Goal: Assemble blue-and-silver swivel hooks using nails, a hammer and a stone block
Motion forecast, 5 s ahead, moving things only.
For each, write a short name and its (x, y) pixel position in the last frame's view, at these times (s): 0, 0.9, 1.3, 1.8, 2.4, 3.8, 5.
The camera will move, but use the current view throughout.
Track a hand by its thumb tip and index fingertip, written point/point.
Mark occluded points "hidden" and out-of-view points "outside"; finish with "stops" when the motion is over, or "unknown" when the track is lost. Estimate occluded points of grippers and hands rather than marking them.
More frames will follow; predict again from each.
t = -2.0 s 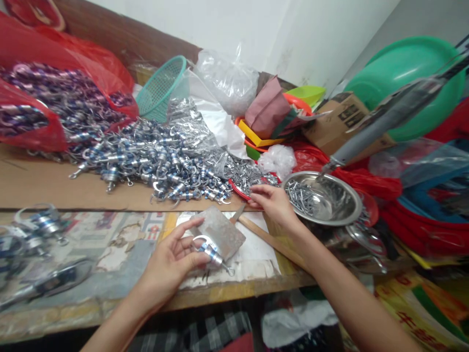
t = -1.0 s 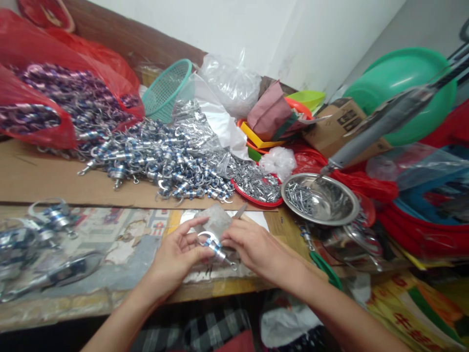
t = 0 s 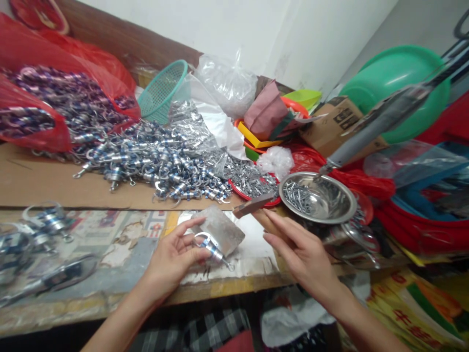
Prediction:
left hand: (214, 248)/(205, 219) (211, 246)/(213, 246) (216, 249)/(221, 247) (218, 250)/(219, 252) (219, 252)/(227, 250) (218, 249)/(205, 220) (215, 247)/(201, 215)
right hand: (267, 236)/(261, 213) (255, 199)/(250, 199) (260, 193)/(256, 194) (221, 241)/(219, 245) (230, 249)/(216, 250) (252, 206)/(244, 204) (228, 230)/(228, 232)

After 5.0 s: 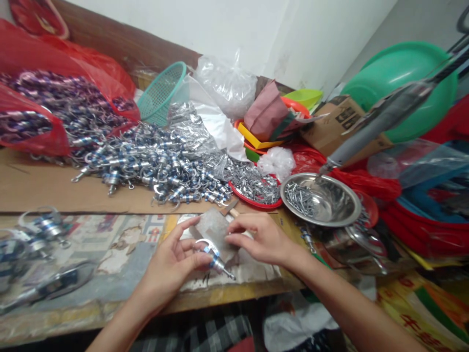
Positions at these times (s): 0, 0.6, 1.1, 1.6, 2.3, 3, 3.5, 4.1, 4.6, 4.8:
wooden-handled hammer: (234, 210) (234, 210) (271, 235) (262, 262) (266, 239) stops
left hand: (214, 253)/(200, 219) (213, 253)/(201, 220) (215, 253)/(200, 220) (214, 251)/(201, 221) (213, 253)/(218, 251) (215, 256)/(215, 237) (215, 258)/(217, 257) (219, 270)/(217, 244) (221, 260)/(210, 227) (217, 258)/(205, 223)
right hand: (227, 235)/(228, 237) (240, 223)/(237, 216) (272, 252)/(264, 225) (270, 273)/(256, 249) (254, 188)/(247, 188) (215, 250)/(211, 259) (236, 271)/(220, 269) (228, 270)/(217, 265) (259, 196)/(249, 194) (259, 191)/(250, 187)

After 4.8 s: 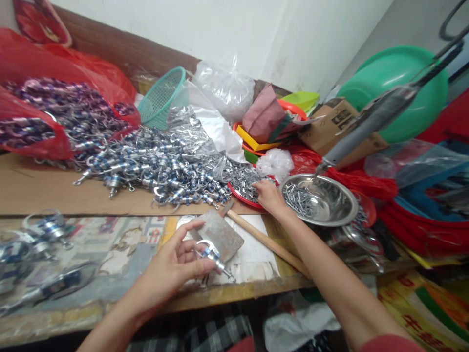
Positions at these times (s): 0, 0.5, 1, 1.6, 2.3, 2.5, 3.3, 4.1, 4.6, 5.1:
wooden-handled hammer: (262, 238) (262, 238) (262, 238) (262, 238) (258, 238) (257, 236) (225, 237) (259, 264) (276, 245) (264, 237)
right hand: (258, 192)/(249, 188) (217, 241)/(209, 243) (215, 240)/(208, 235) (212, 245)/(204, 235) (251, 234)/(249, 232) (249, 236)/(250, 235) (217, 247)/(210, 226) (266, 279)/(247, 249) (269, 245)/(265, 229) (255, 198)/(252, 194)

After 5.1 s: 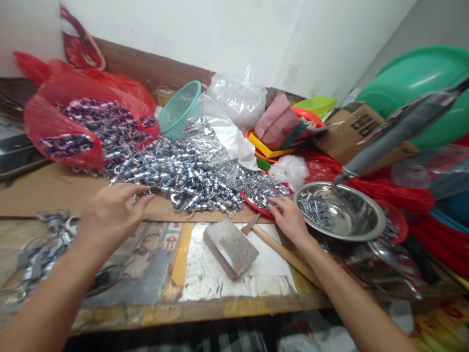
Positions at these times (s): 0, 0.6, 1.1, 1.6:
blue-and-silver swivel hook: hidden (182, 195) (229, 257) (219, 251)
left hand: (150, 195)/(147, 190) (186, 196)/(183, 189) (217, 253)/(223, 254) (216, 254)/(222, 246)
right hand: (268, 207)/(265, 202) (269, 199)/(266, 196) (225, 236)/(224, 241) (224, 245)/(223, 257)

